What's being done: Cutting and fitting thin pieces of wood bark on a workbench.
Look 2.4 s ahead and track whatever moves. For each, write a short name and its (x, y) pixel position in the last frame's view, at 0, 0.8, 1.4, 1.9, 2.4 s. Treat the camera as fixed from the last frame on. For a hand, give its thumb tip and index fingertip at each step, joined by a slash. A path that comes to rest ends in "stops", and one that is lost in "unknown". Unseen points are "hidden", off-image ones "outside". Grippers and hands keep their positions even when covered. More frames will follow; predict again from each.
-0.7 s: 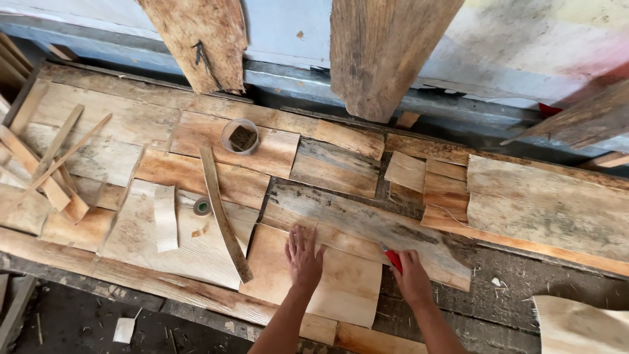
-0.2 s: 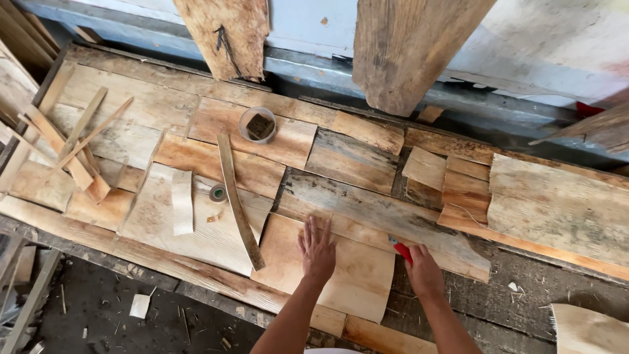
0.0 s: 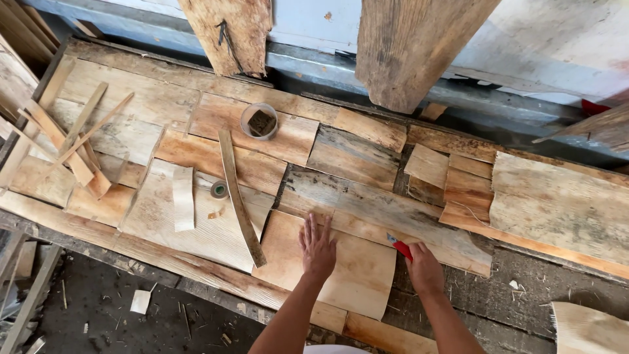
red utility knife: (401, 248) (402, 248) (440, 263) (434, 264) (433, 262)
right hand: (406, 259)/(408, 249) (403, 258)/(409, 247) (420, 252)/(423, 257) (415, 250)/(417, 253) (413, 250)/(414, 253)

